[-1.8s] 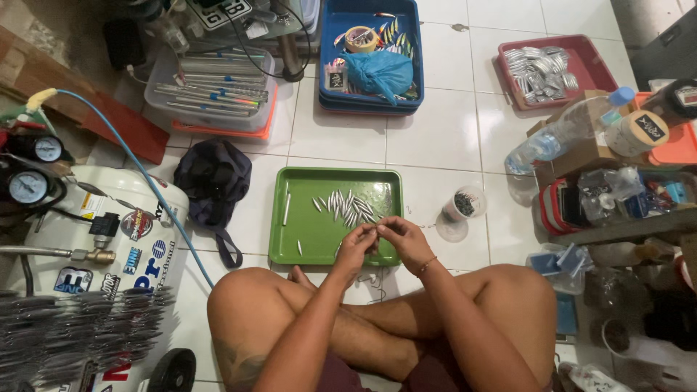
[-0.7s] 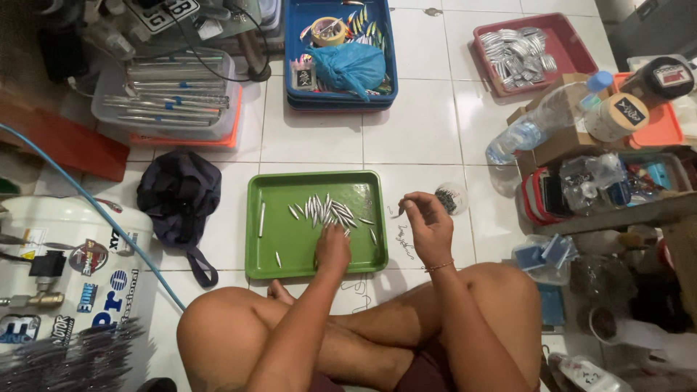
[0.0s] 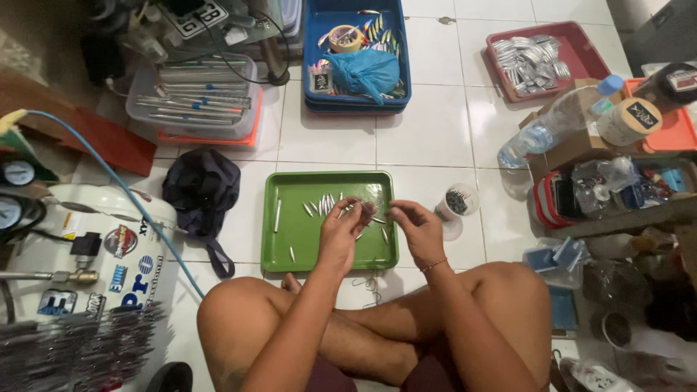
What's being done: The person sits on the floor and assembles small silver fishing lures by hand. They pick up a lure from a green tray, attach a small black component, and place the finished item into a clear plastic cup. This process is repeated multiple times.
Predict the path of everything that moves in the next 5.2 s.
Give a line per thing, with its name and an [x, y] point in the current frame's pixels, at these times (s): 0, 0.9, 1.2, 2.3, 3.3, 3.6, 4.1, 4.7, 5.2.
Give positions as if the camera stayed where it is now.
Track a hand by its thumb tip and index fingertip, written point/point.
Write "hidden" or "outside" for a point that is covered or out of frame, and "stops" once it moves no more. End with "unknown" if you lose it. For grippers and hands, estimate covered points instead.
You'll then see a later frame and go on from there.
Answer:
chain of linked silver lures: [387, 215] [353, 228] [347, 220] [351, 228] [372, 229] [380, 228] [398, 229] [383, 230] [373, 233]
left hand: [358, 208]/[357, 199] [347, 223]/[349, 217] [339, 217]/[341, 211] [347, 221]/[349, 215] [369, 232]/[370, 225] [353, 220]/[356, 217] [357, 245]/[353, 243] [365, 220]/[360, 215] [362, 221]/[355, 214]
right hand: [390, 210]/[391, 202] [421, 219]/[424, 212] [428, 245]/[428, 247] [410, 243]/[418, 243] [379, 229]/[376, 223] [393, 223]/[387, 222] [408, 216]/[410, 214] [389, 227]/[386, 223] [378, 233]/[375, 231]

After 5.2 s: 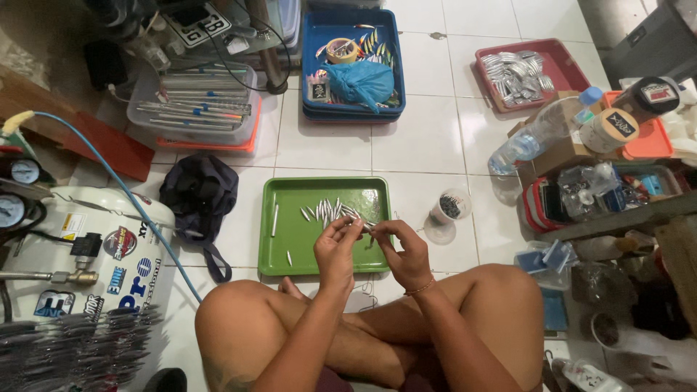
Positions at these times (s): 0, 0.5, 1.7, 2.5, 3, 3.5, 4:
chain of linked silver lures: [371, 234] [373, 232] [363, 226] [388, 227] [439, 218] [409, 222] [374, 233]
left hand: [361, 222]/[353, 216] [370, 223]/[370, 215] [367, 223]/[363, 216] [388, 227]/[387, 219] [367, 253]/[377, 249] [363, 220]/[362, 216] [360, 225]/[362, 223]
right hand: [377, 234]/[373, 231] [375, 237]/[385, 225] [402, 227]/[406, 220] [396, 226]/[394, 221] [454, 206]/[454, 205] [430, 208]/[433, 205] [378, 230]/[385, 221]

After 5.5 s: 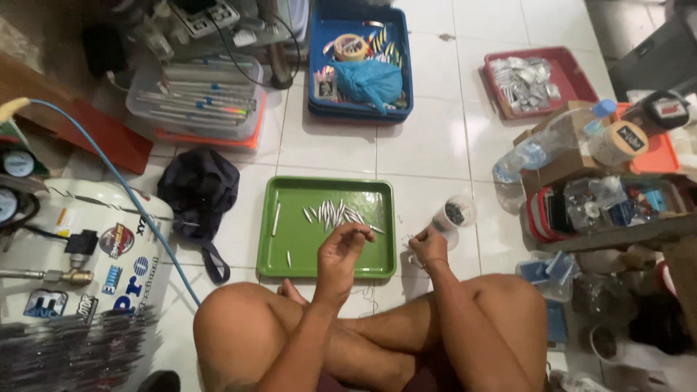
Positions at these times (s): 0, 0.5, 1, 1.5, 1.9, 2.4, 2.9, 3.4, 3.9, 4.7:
chain of linked silver lures: [368, 234] [370, 233] [397, 264] [402, 279] [412, 264] [465, 251] [454, 275] [432, 248] [405, 230] [379, 205]
left hand: [363, 233]/[367, 228] [364, 236]/[368, 227] [394, 264]/[398, 259] [398, 278]/[400, 277] [397, 256]/[404, 246] [370, 231]/[377, 222] [361, 239]/[368, 230] [393, 236]/[393, 227] [393, 224]/[394, 215] [378, 191]/[383, 193]
right hand: [414, 241]/[416, 241] [407, 229]/[403, 224] [404, 267]/[397, 259] [410, 284]/[406, 280] [426, 271]/[419, 266] [492, 240]/[489, 236] [490, 244]/[485, 242] [432, 224]/[428, 218] [417, 227]/[410, 219] [417, 240]/[414, 234]

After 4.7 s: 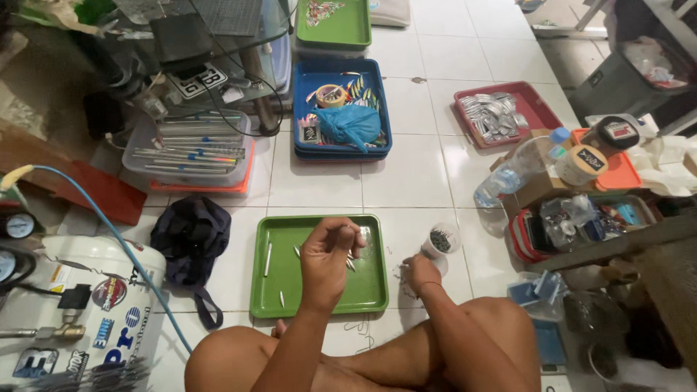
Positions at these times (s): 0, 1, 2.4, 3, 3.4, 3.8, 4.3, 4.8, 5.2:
chain of linked silver lures: [355, 242] [358, 232] [202, 237] [261, 237] [301, 237] [226, 242] [88, 263] [107, 279] [98, 267]
left hand: [353, 228]/[358, 230] [339, 225]/[351, 234] [190, 254]/[149, 239] [253, 235]/[252, 229] [296, 226]/[299, 218] [186, 209]/[187, 198] outside outside outside/[4, 248]
right hand: [407, 271]/[403, 265] [389, 243]/[380, 240] [191, 219]/[195, 206] [250, 232]/[251, 222] [372, 258]/[372, 244] [365, 297]/[362, 297] [363, 297]/[356, 297] stops

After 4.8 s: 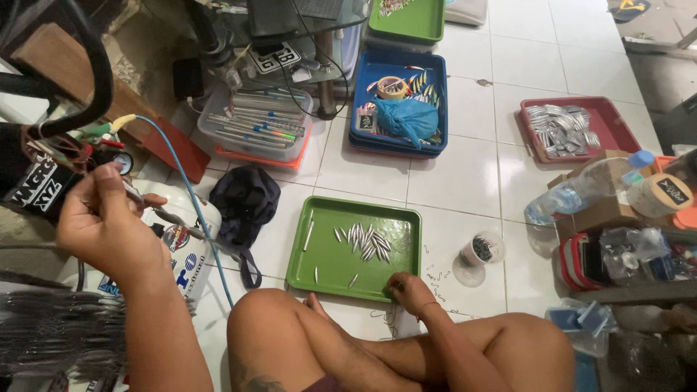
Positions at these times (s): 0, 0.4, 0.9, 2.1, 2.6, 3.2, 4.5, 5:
chain of linked silver lures: [180, 223] [175, 212] [164, 211] [159, 197] stops
short chain of silver lures: [352, 281] [352, 281] [352, 281] [368, 267] [369, 270] [374, 274] [394, 267] [394, 257]
left hand: [106, 170]/[118, 171] [114, 174]/[120, 177] [136, 181]/[135, 188] [370, 263]/[369, 257] [371, 267]/[371, 263] [375, 271]/[374, 264] [392, 270]/[396, 273] [394, 261]/[392, 259]
right hand: [394, 289]/[389, 288] [396, 290]/[389, 287] [393, 289]/[389, 288] [396, 272]/[393, 267] [404, 272]/[397, 269] [402, 278]/[395, 273] [401, 268]/[398, 263] [401, 256]/[399, 251]

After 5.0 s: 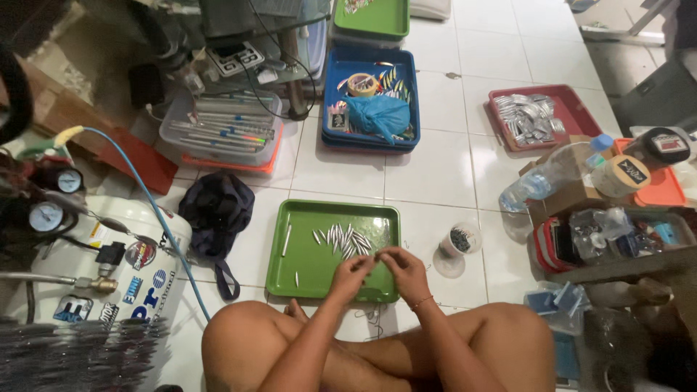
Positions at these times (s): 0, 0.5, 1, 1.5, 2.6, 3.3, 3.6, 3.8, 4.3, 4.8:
short chain of silver lures: [374, 257] [389, 256] [391, 261] [378, 263] [373, 265] [357, 254] [359, 260] [362, 263] [373, 268] [376, 266]
left hand: [373, 260]/[372, 259] [346, 271]/[348, 251] [344, 262]/[341, 247] [366, 254]/[361, 246] [366, 254]/[360, 248] [352, 244]/[356, 243] [356, 248]/[358, 246] [365, 252]/[364, 250] [375, 263]/[374, 258] [375, 264]/[375, 262]
right hand: [380, 255]/[378, 250] [392, 252]/[390, 246] [392, 255]/[390, 249] [377, 259]/[377, 250] [371, 269]/[374, 262] [427, 268]/[432, 266] [423, 286]/[422, 286] [422, 286]/[419, 286] [389, 264]/[389, 264] [382, 268]/[381, 260]

